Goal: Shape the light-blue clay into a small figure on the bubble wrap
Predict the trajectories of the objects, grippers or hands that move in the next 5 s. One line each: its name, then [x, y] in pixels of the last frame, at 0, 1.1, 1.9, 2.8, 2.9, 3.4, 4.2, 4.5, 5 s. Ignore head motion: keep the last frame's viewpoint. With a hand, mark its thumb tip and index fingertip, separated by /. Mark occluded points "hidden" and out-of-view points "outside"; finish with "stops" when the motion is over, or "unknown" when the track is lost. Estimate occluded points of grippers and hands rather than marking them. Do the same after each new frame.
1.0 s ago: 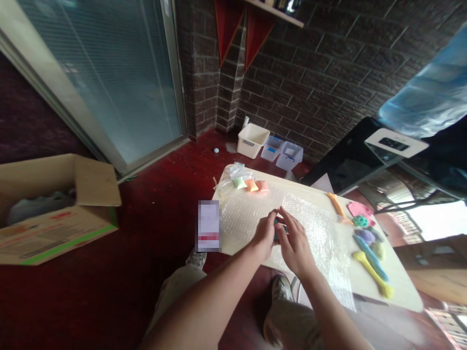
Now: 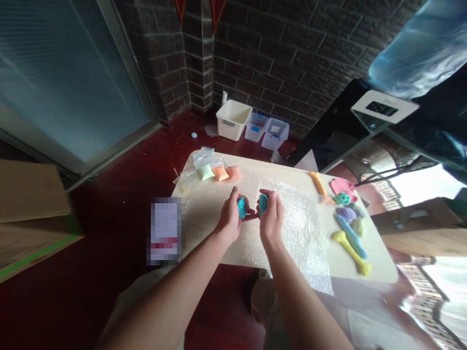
light-blue modeling clay: [242, 207] [238, 199] [246, 201] [244, 196] [247, 202] [246, 201] [256, 205] [239, 201] [240, 197]
left hand: [238, 185]/[245, 201] [259, 194]/[247, 200] [245, 188]/[246, 193] [238, 190]/[243, 196] [242, 190]/[246, 198] [240, 186]/[245, 195] [226, 186]/[235, 191] [233, 182]/[238, 190] [237, 182]/[235, 187]
right hand: [275, 192]/[259, 193] [260, 195]/[246, 194] [247, 194]/[240, 192] [242, 197]/[242, 199] [246, 197]/[244, 201] [250, 195]/[246, 200] [269, 188]/[256, 199] [264, 188]/[260, 190] [242, 199]/[244, 197]

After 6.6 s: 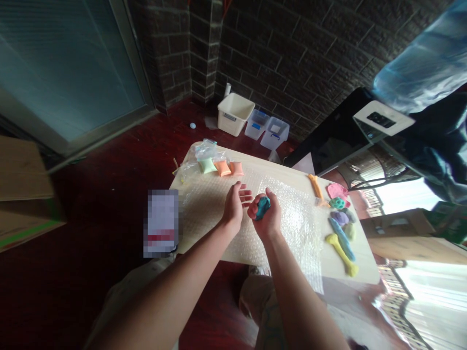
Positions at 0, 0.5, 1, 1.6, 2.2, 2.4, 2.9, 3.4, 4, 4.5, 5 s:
light-blue modeling clay: [263, 206] [244, 198] [243, 192] [233, 194] [244, 214] [245, 215] [270, 192] [277, 191] [254, 199] [254, 202] [258, 203]
left hand: [238, 182]/[247, 187] [239, 178]/[251, 180] [241, 170]/[245, 190] [230, 167]/[237, 187] [257, 175]/[250, 194] [255, 173]/[247, 196] [259, 182]/[274, 196] [254, 188]/[258, 197] [264, 207]/[260, 210] [261, 209]/[259, 211] [269, 210]/[268, 212]
right hand: [266, 188]/[259, 202] [255, 196]/[243, 184] [249, 182]/[250, 167] [260, 187]/[246, 187] [272, 187]/[255, 189] [270, 187]/[252, 191] [265, 185]/[262, 184] [271, 180]/[268, 195] [262, 187]/[251, 192] [254, 189]/[247, 192] [271, 186]/[252, 189]

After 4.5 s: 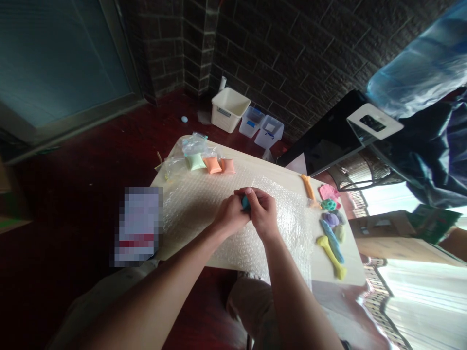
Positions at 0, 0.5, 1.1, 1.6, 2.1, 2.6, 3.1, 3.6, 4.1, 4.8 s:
light-blue modeling clay: [245, 203] [249, 204] [251, 199] [257, 198] [253, 196] [253, 195] [234, 198] [239, 208] [240, 215] [254, 208]
left hand: [252, 210]/[250, 212] [261, 212]/[259, 214] [255, 207]/[255, 211] [263, 202]/[257, 209] [259, 199]/[255, 193] [264, 196]/[261, 187] [239, 175]/[235, 179] [243, 175]/[242, 200] unknown
right hand: [245, 189]/[237, 192] [264, 187]/[243, 189] [242, 198]/[239, 192] [266, 185]/[257, 189] [268, 183]/[265, 206] [263, 186]/[260, 204] [255, 187]/[238, 207] [261, 185]/[241, 202] [244, 191]/[240, 193] [271, 187]/[255, 190]

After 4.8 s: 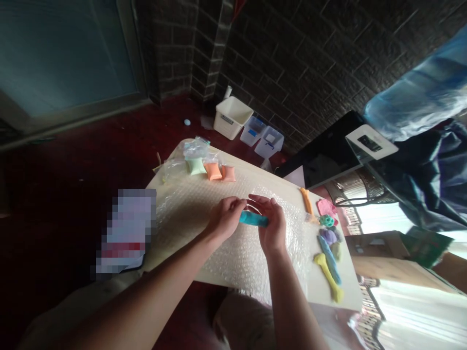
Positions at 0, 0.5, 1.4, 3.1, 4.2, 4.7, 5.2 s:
light-blue modeling clay: [253, 219] [250, 217] [258, 217] [251, 205] [249, 202] stops
left hand: [247, 200]/[246, 211] [246, 196]/[256, 213] [255, 202]/[268, 206] [254, 204]/[251, 203] [251, 200]/[251, 208] [244, 198]/[244, 207] [255, 202]/[249, 201]
right hand: [273, 198]/[256, 199] [264, 201]/[242, 197] [278, 200]/[258, 189] [272, 194]/[254, 191] [252, 203]/[248, 197] [255, 201]/[252, 197] [249, 206]/[248, 202]

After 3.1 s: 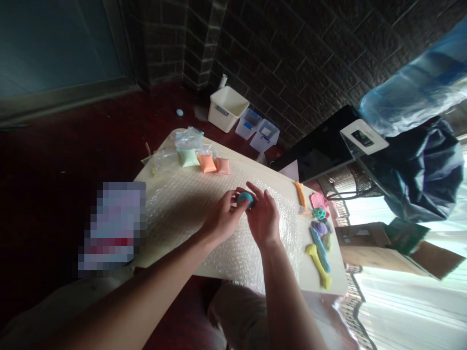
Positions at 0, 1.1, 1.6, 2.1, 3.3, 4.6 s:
light-blue modeling clay: [245, 199] [243, 196] [242, 198] [241, 195] [245, 202] [240, 187]
left hand: [248, 198]/[245, 197] [246, 194]/[246, 202] [238, 192]/[238, 201] [249, 196]/[243, 195] [252, 194]/[249, 207] [250, 192]/[244, 193]
right hand: [266, 188]/[248, 185] [246, 197]/[242, 191] [249, 195]/[246, 191] [243, 200]/[242, 196] [254, 194]/[249, 185] [250, 197]/[246, 189]

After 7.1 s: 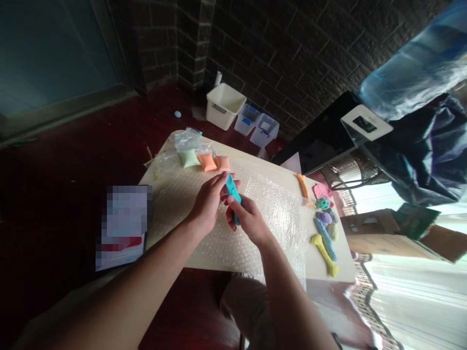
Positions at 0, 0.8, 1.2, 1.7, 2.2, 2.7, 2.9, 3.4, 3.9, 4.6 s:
light-blue modeling clay: [233, 196] [240, 200] [250, 207] [252, 202] [241, 204] [246, 203] [245, 206] [254, 213] [242, 228] [237, 233]
left hand: [232, 173]/[236, 178] [254, 199]/[252, 203] [256, 213]/[251, 213] [253, 207]/[247, 216] [256, 202]/[251, 212] [254, 206]/[253, 203] [254, 210]/[254, 209] [258, 212]/[249, 225] [257, 217]/[250, 229] [261, 213]/[253, 226]
right hand: [229, 196]/[229, 209] [250, 195]/[248, 194] [265, 192]/[261, 191] [266, 192]/[263, 189] [256, 197]/[254, 194] [255, 206]/[255, 200] [255, 212]/[255, 206] [264, 220]/[260, 211] [260, 222]/[257, 217] [259, 219]/[262, 218]

